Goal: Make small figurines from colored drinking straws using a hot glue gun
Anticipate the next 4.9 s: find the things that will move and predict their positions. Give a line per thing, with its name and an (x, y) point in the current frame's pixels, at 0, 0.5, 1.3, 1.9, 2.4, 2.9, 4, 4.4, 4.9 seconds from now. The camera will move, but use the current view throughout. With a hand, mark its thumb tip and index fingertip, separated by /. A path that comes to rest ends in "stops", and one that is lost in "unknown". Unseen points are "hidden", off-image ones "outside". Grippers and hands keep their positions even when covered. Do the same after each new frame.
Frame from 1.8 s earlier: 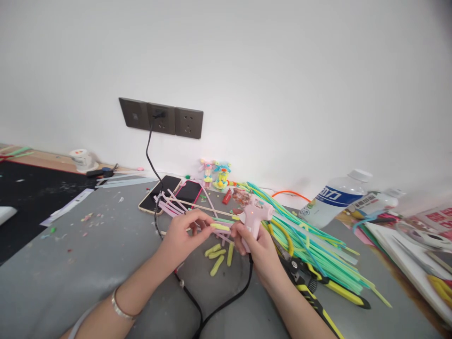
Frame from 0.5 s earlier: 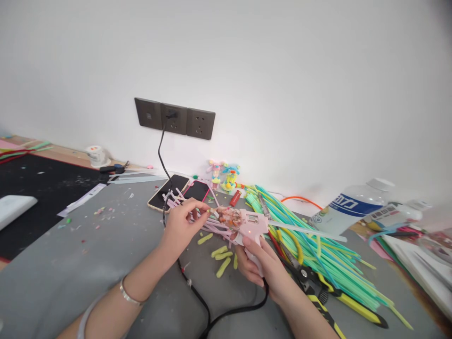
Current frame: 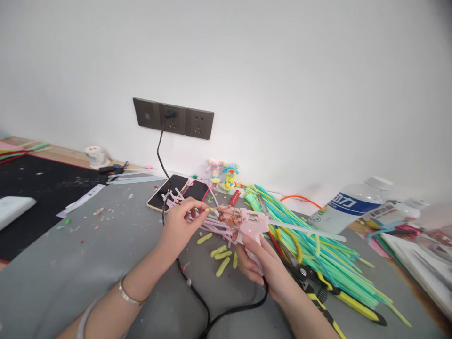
pink hot glue gun: (248, 224) (251, 222) (253, 220) (253, 193) (101, 224) (111, 233) stops
short yellow-green straw piece: (212, 210) (210, 207) (209, 204) (220, 222) (222, 231) hidden (224, 225) stops
short yellow-green straw piece: (235, 261) (235, 261) (235, 261) (235, 261) (235, 261) hidden (243, 218) (242, 220) (245, 213)
left hand: (206, 210)/(208, 212) (204, 209)/(206, 211) (201, 206)/(203, 208) (214, 221)/(213, 221) (218, 231)/(217, 232) (214, 221)/(212, 222) (218, 225)/(217, 226) stops
right hand: (242, 233)/(234, 241) (243, 231)/(238, 242) (244, 228)/(241, 241) (255, 204)/(247, 222) (111, 248)/(117, 205) (194, 249)/(194, 255) (241, 217)/(238, 208) (247, 216)/(248, 218) (245, 215)/(243, 214)

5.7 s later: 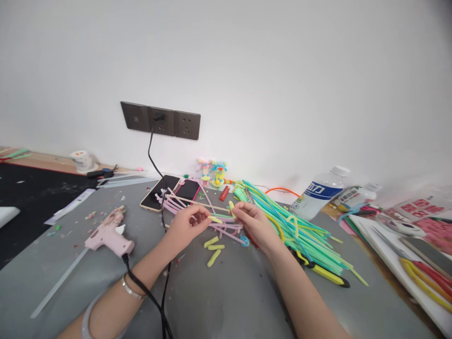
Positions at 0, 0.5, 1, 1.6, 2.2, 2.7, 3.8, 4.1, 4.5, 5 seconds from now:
short yellow-green straw piece: (232, 208) (223, 215) (220, 219) (219, 221) (218, 223) (217, 223) (216, 220) (218, 219) stops
right hand: (231, 208)/(234, 214) (224, 214)/(227, 221) (221, 218)/(225, 224) (220, 219)/(224, 226) (218, 221)/(222, 227) (218, 221)/(221, 228) (219, 222)/(219, 226) (218, 222)/(220, 215) (218, 222)/(222, 220) (219, 222)/(226, 224)

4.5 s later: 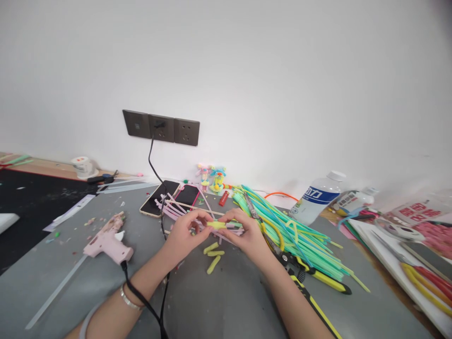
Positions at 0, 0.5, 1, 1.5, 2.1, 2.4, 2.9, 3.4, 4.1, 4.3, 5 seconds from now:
pink hot glue gun: (106, 240) (106, 240) (106, 240) (106, 240) (106, 240) (106, 240) (106, 240) (106, 240) (106, 240) (102, 238) (253, 215)
short yellow-green straw piece: (215, 225) (217, 227) (216, 227) (216, 227) (216, 228) (214, 227) (208, 219) (206, 217) (207, 216) (208, 218) (207, 213)
short yellow-green straw piece: (218, 225) (219, 226) (218, 226) (218, 226) (218, 227) (216, 227) (210, 218) (208, 216) (209, 216) (209, 218) (208, 212)
left hand: (211, 226)/(211, 223) (213, 229)/(213, 224) (213, 228)/(212, 228) (213, 227)/(212, 228) (210, 229)/(211, 229) (210, 229)/(211, 229) (203, 222)/(203, 220) (201, 221)/(202, 218) (203, 220)/(203, 219) (203, 221)/(204, 221) (202, 215)/(202, 214)
right hand: (217, 228)/(221, 226) (218, 227)/(225, 230) (219, 227)/(225, 231) (219, 225)/(224, 229) (219, 227)/(222, 230) (219, 227)/(221, 230) (221, 224)/(227, 233) (202, 238)/(199, 242) (102, 274)/(120, 245) (113, 253)/(118, 232) (252, 221)/(235, 221)

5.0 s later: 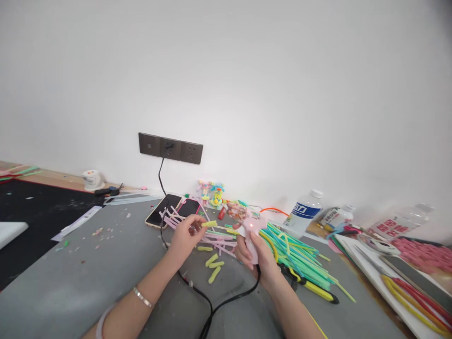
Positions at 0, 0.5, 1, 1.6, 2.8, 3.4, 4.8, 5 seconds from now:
pink hot glue gun: (251, 224) (240, 234) (237, 237) (240, 235) (241, 236) (242, 235) (121, 244) (123, 246)
short yellow-green straw piece: (211, 223) (210, 224) (212, 224) (209, 225) (210, 223) (210, 222) (215, 232) (212, 226)
right hand: (250, 230)/(236, 230) (239, 244)/(229, 250) (237, 246)/(227, 253) (238, 244)/(230, 253) (238, 245)/(231, 254) (240, 243)/(234, 254) (120, 271)/(130, 232) (161, 259)/(161, 262)

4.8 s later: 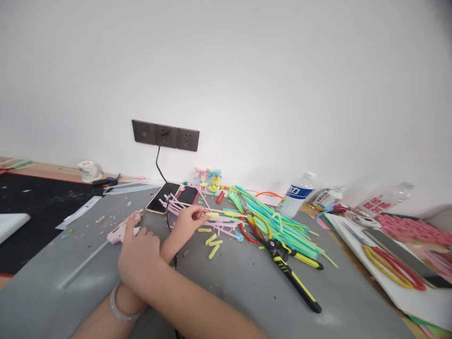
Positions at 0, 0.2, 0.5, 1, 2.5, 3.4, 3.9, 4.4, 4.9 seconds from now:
short yellow-green straw piece: (204, 230) (204, 230) (204, 230) (228, 211) (218, 214) stops
left hand: (210, 216)/(208, 216) (207, 212)/(205, 211) (206, 210)/(204, 210) (207, 211)/(206, 211) (213, 218)/(211, 218) (213, 217)/(212, 218) (210, 216)/(212, 216) (211, 216)/(213, 217) (217, 222)/(214, 214)
right hand: (125, 253)/(132, 219) (163, 239)/(163, 242) (214, 230)/(210, 232) (228, 211)/(230, 216) (224, 213)/(224, 215) (221, 216)/(221, 218) (220, 214)/(218, 210) stops

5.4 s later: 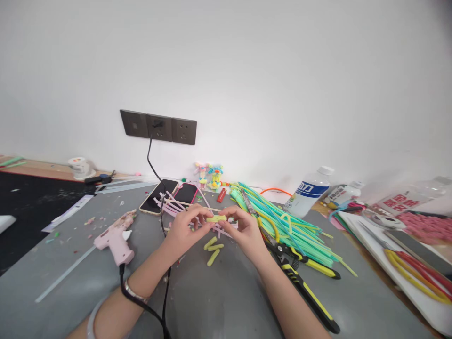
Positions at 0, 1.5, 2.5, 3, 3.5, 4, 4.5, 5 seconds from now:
pink hot glue gun: (114, 236) (114, 236) (114, 236) (114, 236) (114, 234) (199, 181) (246, 214) (240, 219)
short yellow-green straw piece: (216, 219) (217, 218) (217, 221) (212, 214) (211, 215) (210, 213) stops
short yellow-green straw piece: (218, 218) (218, 217) (218, 220) (213, 213) (212, 213) (211, 212) stops
short yellow-green straw piece: (218, 218) (217, 217) (217, 219) (214, 212) (212, 212) (211, 211) stops
left hand: (212, 222)/(213, 219) (208, 222)/(209, 217) (209, 223)/(209, 222) (206, 219)/(206, 216) (203, 219)/(205, 217) (208, 210)/(207, 201) (202, 215)/(202, 213) (202, 216)/(203, 213)
right hand: (219, 220)/(219, 217) (223, 219)/(223, 219) (223, 221)/(224, 222) (228, 215)/(225, 207) (115, 254)/(123, 224) (202, 194)/(192, 202) (251, 223)/(237, 231) (243, 229)/(232, 236)

